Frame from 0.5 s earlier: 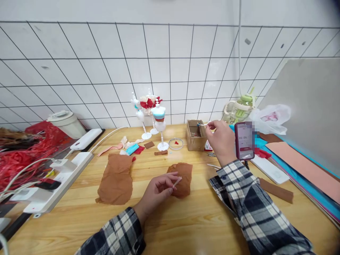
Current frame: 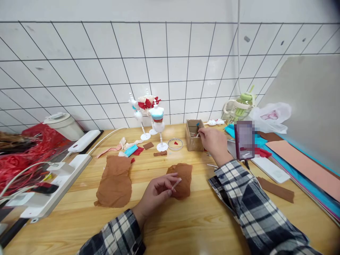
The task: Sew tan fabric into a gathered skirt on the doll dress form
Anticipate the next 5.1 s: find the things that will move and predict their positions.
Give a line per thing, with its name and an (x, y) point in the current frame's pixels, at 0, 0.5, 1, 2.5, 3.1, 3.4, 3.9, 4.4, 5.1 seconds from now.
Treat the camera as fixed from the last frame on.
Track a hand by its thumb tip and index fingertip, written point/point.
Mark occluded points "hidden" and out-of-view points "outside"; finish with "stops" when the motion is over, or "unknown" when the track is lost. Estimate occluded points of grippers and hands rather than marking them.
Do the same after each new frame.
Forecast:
small tan fabric piece: (181, 178) (181, 178) (171, 169) (172, 171) stops
thin translucent strip: (176, 183) (176, 184) (175, 182) (181, 191) (181, 190) (178, 186) (175, 186) (180, 174) hidden
left hand: (174, 191)/(173, 194) (174, 192)/(174, 195) (171, 190)/(170, 191) (178, 197)/(181, 192) (178, 194)/(177, 197) (174, 188)/(175, 196) (175, 186)/(174, 194) (171, 180)/(174, 176) (173, 186)/(176, 182)
right hand: (201, 133)/(199, 133) (201, 135)/(200, 134) (187, 165)/(175, 161) (186, 186)/(187, 190) (186, 186)/(186, 189) (189, 172)/(182, 166) (178, 187)/(175, 187) (188, 173)/(183, 169) (200, 163)/(198, 158)

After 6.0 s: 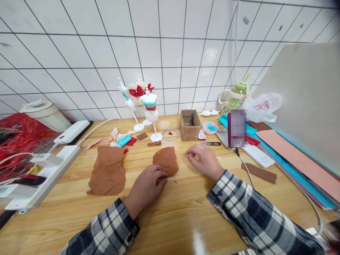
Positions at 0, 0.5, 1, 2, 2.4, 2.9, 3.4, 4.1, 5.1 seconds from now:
small tan fabric piece: (166, 160) (166, 162) (164, 159) (166, 159) (167, 160) (168, 161) (167, 162) (169, 165) (169, 168)
left hand: (165, 179)/(168, 179) (161, 162)/(162, 156) (168, 180)/(168, 181) (164, 176)/(166, 177) (164, 175)/(165, 176) (164, 174)/(164, 177) (164, 174)/(165, 173) (164, 174)/(165, 176) (164, 173)/(163, 175)
right hand: (187, 156)/(187, 156) (174, 176)/(174, 176) (175, 177)/(174, 175) (175, 173)/(175, 174) (175, 171)/(175, 172) (176, 171)/(177, 173) stops

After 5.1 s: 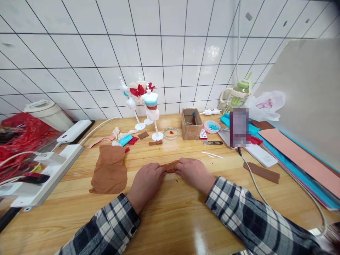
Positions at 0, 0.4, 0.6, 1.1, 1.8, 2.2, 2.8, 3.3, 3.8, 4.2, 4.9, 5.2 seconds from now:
small tan fabric piece: (170, 167) (170, 169) (170, 170) (171, 171) (171, 172) (171, 171) (171, 173) (170, 173) (170, 175) (168, 176) (161, 170) (160, 169)
left hand: (165, 172)/(164, 174) (165, 173)/(165, 173) (165, 172)/(165, 174) (165, 173)/(166, 174) (168, 175)/(170, 173) (170, 174)/(172, 172) (167, 172)/(170, 175) (173, 180)/(174, 166) (167, 174)/(172, 176) (167, 174)/(171, 176) (165, 169)/(167, 171) (165, 169)/(167, 169)
right hand: (176, 170)/(179, 172) (177, 170)/(178, 171) (177, 171)/(178, 170) (179, 172)/(178, 171) (176, 172)/(175, 172) (176, 173)/(175, 172) (176, 174)/(175, 174) (175, 172)/(175, 172) (174, 176)/(171, 175) (174, 174)/(170, 176) (192, 156)/(192, 152) (195, 157)/(196, 158)

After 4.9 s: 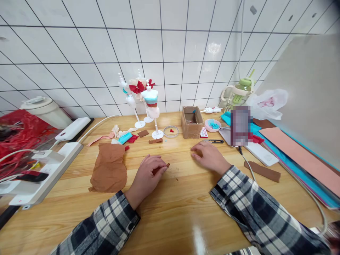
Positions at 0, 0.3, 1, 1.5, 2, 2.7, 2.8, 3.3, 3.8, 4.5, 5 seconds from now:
small tan fabric piece: (161, 169) (161, 168) (165, 169) (165, 169) (166, 168) (170, 174) (173, 177) (176, 187) (171, 172) (173, 180) (169, 173)
left hand: (165, 167)/(167, 169) (165, 167)/(167, 168) (168, 168)/(169, 170) (167, 168)/(170, 171) (167, 168)/(170, 170) (165, 172)/(171, 175) (165, 176)/(173, 178) (170, 189)/(173, 191) (168, 174)/(166, 179) (166, 180)/(173, 184) (165, 174)/(166, 177)
right hand: (192, 154)/(192, 151) (195, 156)/(196, 156) (169, 169)/(172, 169) (170, 167)/(172, 170) (169, 168)/(171, 170) (172, 174)/(171, 172) (173, 178)/(174, 179) (178, 182)/(177, 183) (174, 173)/(176, 174) (174, 176)/(173, 179) (172, 175)/(174, 177)

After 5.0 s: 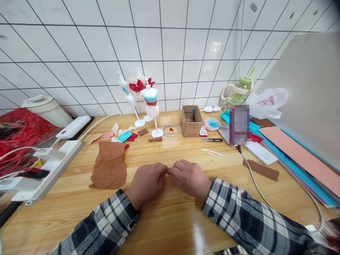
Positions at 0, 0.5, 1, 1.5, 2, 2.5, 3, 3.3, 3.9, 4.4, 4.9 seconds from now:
small tan fabric piece: (168, 171) (161, 173) (164, 184) (170, 179) (169, 181) (170, 185) (169, 172) (171, 182) (165, 175) (163, 174) (168, 182)
left hand: (164, 172)/(165, 175) (167, 163)/(166, 167) (171, 168)/(175, 174) (172, 171)/(173, 173) (169, 166)/(167, 170) (173, 182)/(166, 169) (170, 169)/(164, 157) (164, 160)/(170, 165) (161, 155)/(164, 150) (161, 156)/(161, 150) (165, 166)/(170, 157)
right hand: (171, 173)/(173, 175) (174, 161)/(171, 156) (170, 169)/(172, 169) (178, 155)/(173, 149) (173, 167)/(174, 169) (178, 164)/(177, 166) (173, 163)/(174, 153) (173, 169)/(169, 158) (171, 169)/(169, 158) (174, 166)/(170, 159) (170, 169)/(170, 164)

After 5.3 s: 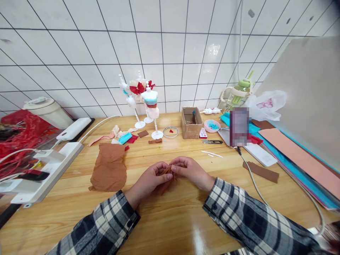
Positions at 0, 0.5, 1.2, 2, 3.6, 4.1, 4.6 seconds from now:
small tan fabric piece: (167, 179) (169, 173) (172, 172) (173, 177) (168, 144) stops
doll dress form with blue and brown bodice: (152, 109) (152, 109) (152, 109) (152, 109) hidden (170, 125) (172, 125)
left hand: (173, 176)/(170, 172) (162, 165)/(169, 162) (160, 160)/(162, 165) (165, 169)/(169, 162) unknown
right hand: (171, 169)/(171, 165) (176, 162)/(176, 161) (177, 160)/(177, 156) (177, 163)/(176, 160) (169, 130)/(172, 130) (172, 130)/(175, 130) (173, 129)/(177, 131)

